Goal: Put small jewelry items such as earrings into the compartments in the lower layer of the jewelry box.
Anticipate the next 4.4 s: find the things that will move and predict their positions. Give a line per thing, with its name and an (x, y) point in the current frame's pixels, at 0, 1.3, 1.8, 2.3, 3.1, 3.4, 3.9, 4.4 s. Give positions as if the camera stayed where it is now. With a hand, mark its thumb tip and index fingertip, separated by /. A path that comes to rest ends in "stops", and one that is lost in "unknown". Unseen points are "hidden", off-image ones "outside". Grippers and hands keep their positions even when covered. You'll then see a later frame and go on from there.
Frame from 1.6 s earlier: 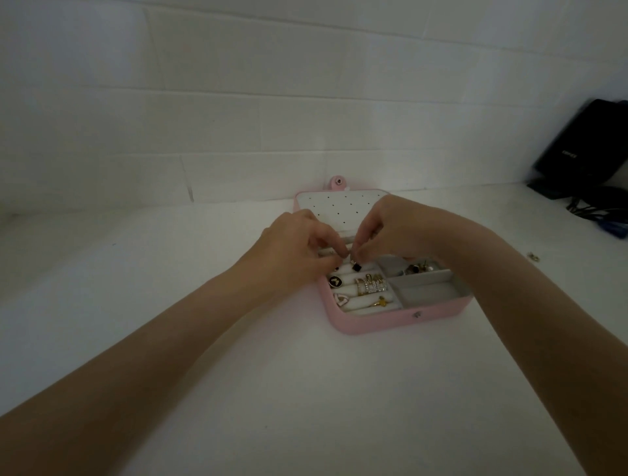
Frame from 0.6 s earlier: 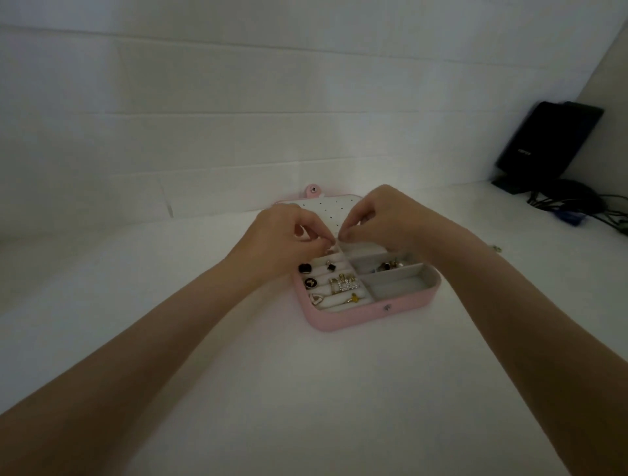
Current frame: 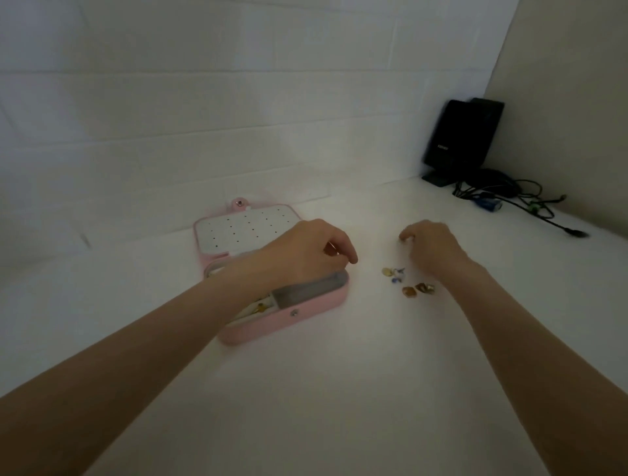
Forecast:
black diamond-shaped earring: hidden (235, 238) (252, 275) stops
round black and gold earring: (389, 272) hidden hidden hidden hidden hidden (386, 274) (359, 247)
left hand: (343, 252)/(360, 259) (244, 246)/(237, 242) (240, 269)/(245, 266) (243, 276)/(244, 271) (245, 276)/(247, 272) (237, 263)/(243, 261) (321, 254)/(332, 258) (342, 246)/(352, 233)
right hand: (422, 245)/(406, 239) (242, 238)/(239, 236) (249, 267)/(248, 268) (247, 266)/(245, 267) (255, 274)/(244, 271) (270, 253)/(262, 255) (381, 265)/(378, 266) (363, 246)/(356, 243)

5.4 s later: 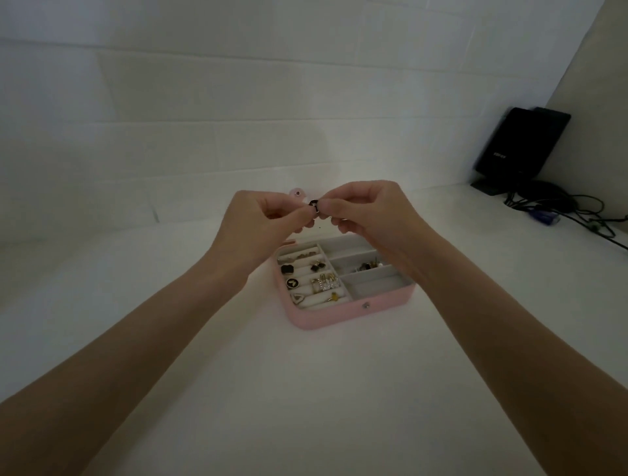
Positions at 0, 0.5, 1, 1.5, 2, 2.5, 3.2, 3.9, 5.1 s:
round black and gold earring: (315, 207) (305, 275) (305, 282) stops
small blue bead earring: (466, 279) (466, 279) (466, 279) (466, 279) (466, 279) (466, 279) (466, 279) (466, 279) (429, 235)
small blue bead earring: (462, 285) (462, 285) (462, 285) (462, 285) (462, 285) (462, 285) (462, 285) (462, 285) (440, 254)
left hand: (313, 208)/(319, 213) (298, 266)/(302, 265) (298, 279)/(302, 275) (298, 276)/(299, 276) (296, 276)/(299, 276) (298, 276)/(299, 276) (295, 275)/(295, 279) (319, 253)/(318, 254) (426, 246)/(432, 239)
right hand: (319, 207)/(317, 205) (297, 271)/(299, 272) (298, 276)/(298, 280) (293, 276)/(290, 277) (289, 292)/(296, 281) (297, 290)/(295, 283) (302, 289)/(293, 285) (348, 226)/(353, 240) (444, 246)/(436, 238)

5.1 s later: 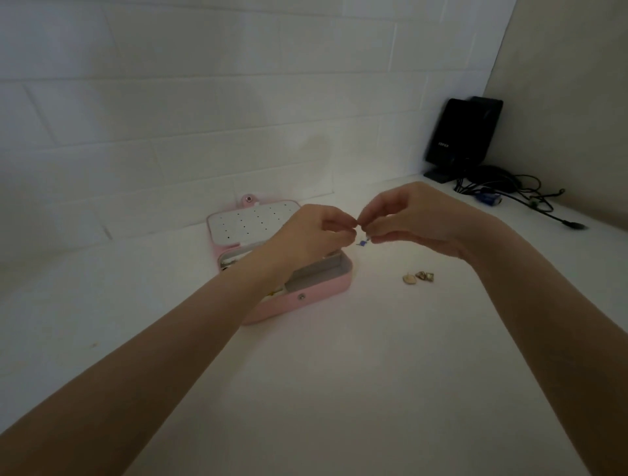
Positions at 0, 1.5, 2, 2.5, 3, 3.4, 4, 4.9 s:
small blue bead earring: (360, 226) hidden hidden (345, 216) hidden hidden hidden hidden
small blue bead earring: (362, 242) hidden hidden hidden hidden hidden (355, 222) (316, 254)
left hand: (353, 236)/(360, 229) (308, 247)/(310, 250) (305, 235)/(311, 240) (341, 215)/(349, 221) (316, 231)/(314, 233) (311, 243)/(316, 248) (355, 227)/(357, 223) (305, 244)/(317, 247)
right hand: (368, 235)/(360, 228) (327, 223)/(320, 224) (352, 240)/(346, 237) (342, 208)/(340, 196) (346, 225)/(341, 224) (346, 249)/(336, 248) (356, 222)/(353, 220) (322, 233)/(321, 232)

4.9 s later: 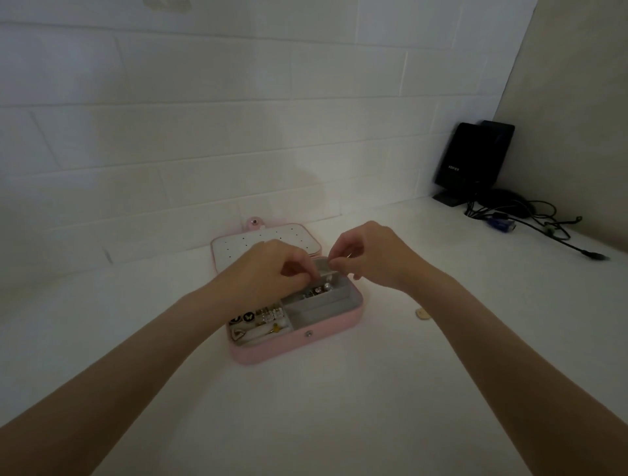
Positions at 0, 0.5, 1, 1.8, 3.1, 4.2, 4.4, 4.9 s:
round black and gold earring: (248, 317) (248, 317) (248, 317) (248, 317) (248, 317) (249, 317) (249, 316) (243, 298)
black squarish earring with gold back: (423, 314) (424, 314) (404, 327) (372, 277) (242, 300) hidden hidden hidden
left hand: (313, 275)/(326, 280) (372, 285)/(389, 292) (368, 285)/(387, 293) (369, 285)/(374, 282) (233, 293)/(238, 291) (238, 304)/(234, 304) (242, 314)/(240, 313) (244, 313)/(247, 308)
right hand: (331, 263)/(329, 263) (419, 314)/(417, 312) (406, 316)/(405, 318) (374, 270)/(367, 270) (239, 293)/(243, 295) (239, 318)/(232, 316) (240, 321)/(241, 315) (243, 303)/(238, 302)

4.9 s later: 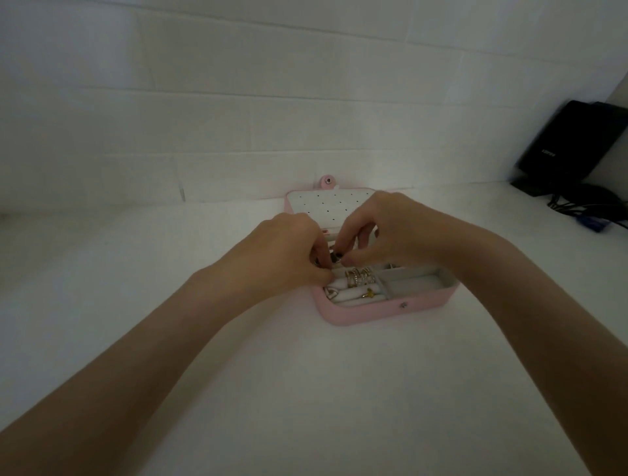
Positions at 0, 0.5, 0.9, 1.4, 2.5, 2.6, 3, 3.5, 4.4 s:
round black and gold earring: (337, 256) (335, 261) (336, 259) (336, 259) (329, 263) (329, 263) (330, 262) (337, 270) hidden
left hand: (333, 271)/(335, 267) (339, 269)/(335, 268) (336, 270)/(333, 270) (336, 265)/(332, 264) (323, 260)/(323, 258) (324, 259)/(320, 259) (326, 261)/(319, 269) (324, 258)/(315, 266) (315, 252)/(313, 258)
right hand: (336, 261)/(331, 259) (331, 269)/(325, 265) (334, 267)/(327, 264) (335, 265)/(327, 260) (336, 265)/(320, 264) (337, 262)/(321, 262) (330, 265)/(324, 261) (333, 260)/(324, 260) (334, 265)/(318, 262)

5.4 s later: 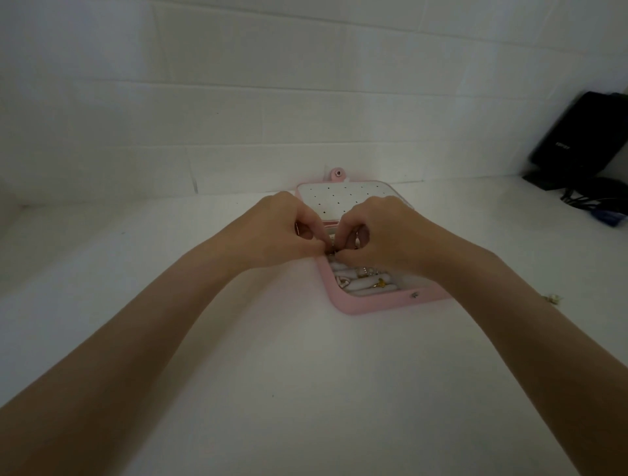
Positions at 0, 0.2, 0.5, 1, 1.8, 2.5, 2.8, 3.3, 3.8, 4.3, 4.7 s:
round black and gold earring: (331, 251) (332, 250) (332, 252) (329, 252) (335, 257) stops
left hand: (325, 245)/(333, 248) (325, 244)/(333, 247) (329, 246)/(334, 250) (324, 245)/(337, 249) (319, 247)/(337, 249) (325, 239)/(341, 244) (336, 253)/(344, 255) (334, 250)/(340, 251) (330, 245)/(333, 248) (343, 216)/(354, 218) (498, 260)/(511, 264)
right hand: (335, 255)/(331, 253) (342, 256)/(331, 254) (337, 246)/(338, 245) (332, 238)/(335, 241) (334, 253)/(321, 246) (357, 237)/(357, 239) (348, 252)/(342, 251) (349, 244)/(344, 243) (338, 252)/(330, 248) (367, 210)/(360, 215) (541, 243)/(526, 246)

